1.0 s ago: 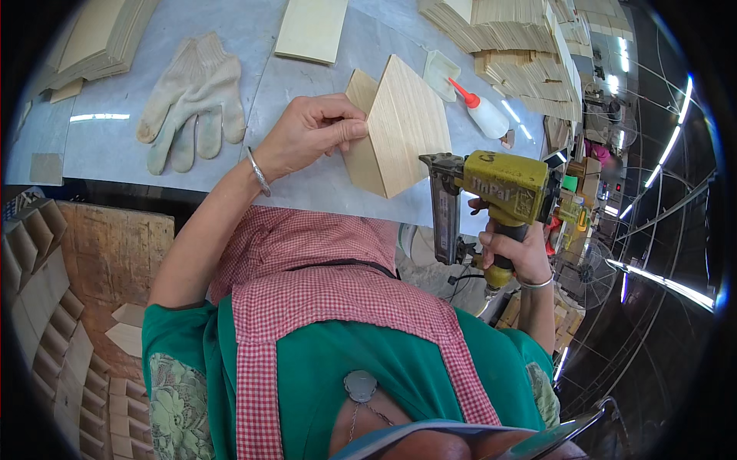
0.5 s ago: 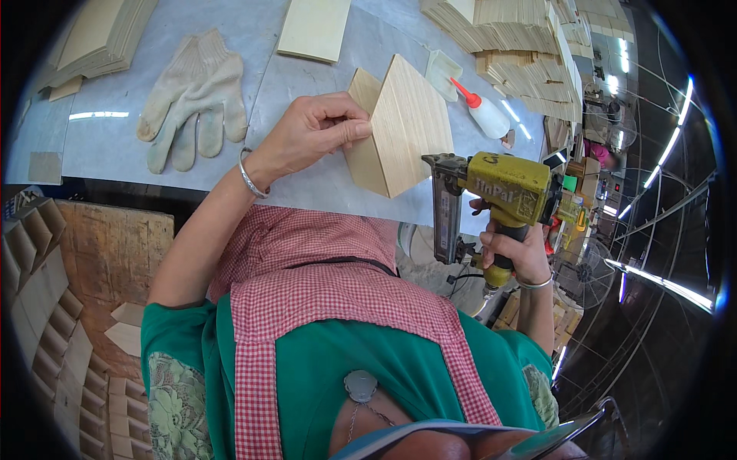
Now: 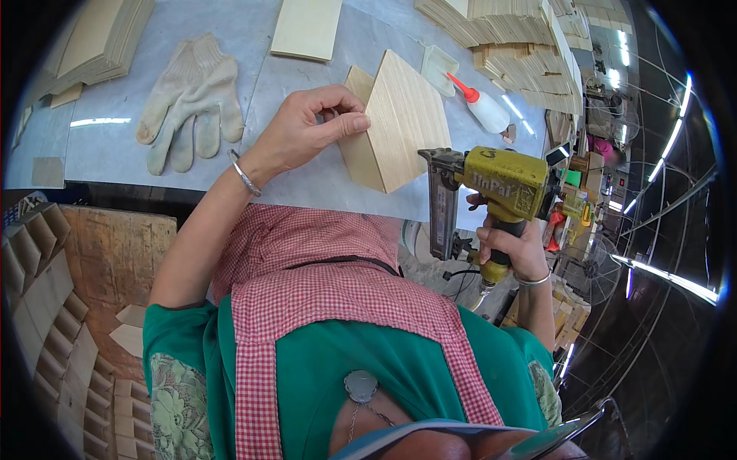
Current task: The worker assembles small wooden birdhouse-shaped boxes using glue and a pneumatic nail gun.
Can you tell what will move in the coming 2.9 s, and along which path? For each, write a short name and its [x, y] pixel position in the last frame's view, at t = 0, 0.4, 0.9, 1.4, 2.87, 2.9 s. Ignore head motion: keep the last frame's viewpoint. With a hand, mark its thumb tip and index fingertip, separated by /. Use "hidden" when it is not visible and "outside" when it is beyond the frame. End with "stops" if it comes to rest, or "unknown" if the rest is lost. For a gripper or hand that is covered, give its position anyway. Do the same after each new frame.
wooden birdhouse-shaped box: [398, 122] [398, 144] [407, 144] stops
yellow pneumatic nail gun: [497, 191] [494, 202] [489, 245] [486, 238] [465, 225] [464, 225]
left hand: [365, 125]/[362, 119] [364, 174]/[380, 150] [377, 184]/[391, 165] [376, 179]/[390, 162] [366, 176]/[398, 165] [366, 177]/[399, 165]
right hand: [479, 232]/[482, 221] [478, 247]/[477, 226] [474, 281]/[471, 266] [470, 280]/[467, 268] [453, 279]/[457, 277] [453, 279]/[457, 277]

